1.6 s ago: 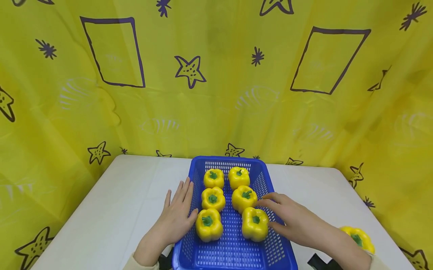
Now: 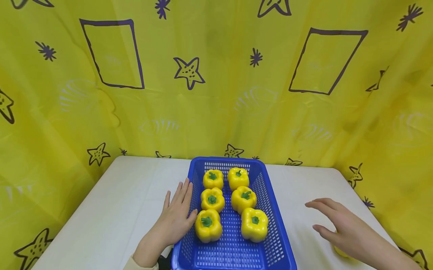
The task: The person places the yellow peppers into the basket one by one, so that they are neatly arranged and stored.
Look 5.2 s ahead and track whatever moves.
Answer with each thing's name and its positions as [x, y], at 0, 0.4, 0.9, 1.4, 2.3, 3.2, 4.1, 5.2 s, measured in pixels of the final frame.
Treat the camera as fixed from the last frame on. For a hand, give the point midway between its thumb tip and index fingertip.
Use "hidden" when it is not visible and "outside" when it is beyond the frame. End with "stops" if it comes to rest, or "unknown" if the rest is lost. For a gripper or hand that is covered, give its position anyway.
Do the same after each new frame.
yellow bell pepper: [348, 249] [348, 249] [348, 249] [348, 249] [349, 245] [345, 242] [341, 236] [331, 227]
right hand: [313, 217] [321, 222] [332, 228] [338, 233] [340, 239] [337, 237] [334, 230] [326, 228]

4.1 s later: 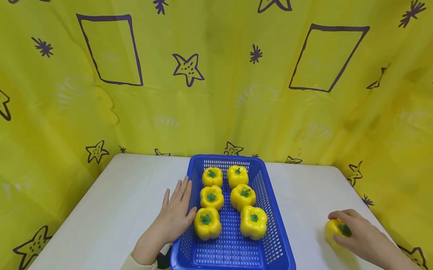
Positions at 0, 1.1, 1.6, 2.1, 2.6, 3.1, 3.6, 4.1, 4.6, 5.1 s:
yellow bell pepper: [340, 234] [331, 225] [324, 221] [315, 212] [300, 206] [285, 204] [268, 208] [255, 215] [245, 225] [237, 237]
right hand: [333, 229] [325, 226] [318, 222] [310, 216] [296, 212] [280, 211] [264, 216] [250, 224] [239, 236] [231, 250]

